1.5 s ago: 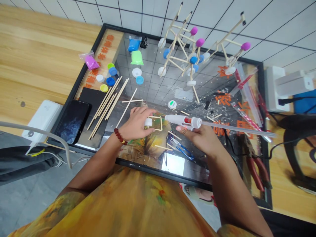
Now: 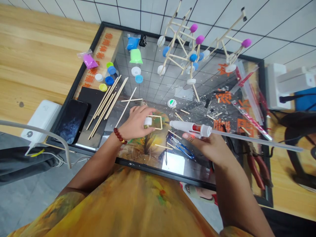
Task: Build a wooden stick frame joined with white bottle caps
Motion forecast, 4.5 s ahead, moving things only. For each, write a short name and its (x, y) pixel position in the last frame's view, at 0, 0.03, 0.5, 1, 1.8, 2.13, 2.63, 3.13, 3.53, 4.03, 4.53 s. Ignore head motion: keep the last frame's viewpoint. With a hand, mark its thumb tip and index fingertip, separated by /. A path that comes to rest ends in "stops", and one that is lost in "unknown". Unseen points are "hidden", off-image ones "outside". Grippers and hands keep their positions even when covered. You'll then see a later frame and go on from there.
white hot glue gun: (192, 128) (192, 129) (188, 134) stops
right hand: (182, 135)/(179, 133) (182, 136)/(179, 134) (179, 141)/(181, 144) (178, 141)/(180, 144) (178, 142)/(182, 146) (178, 141)/(180, 143) (179, 140)/(179, 142) (179, 140)/(180, 144) (177, 142)/(183, 148) stops

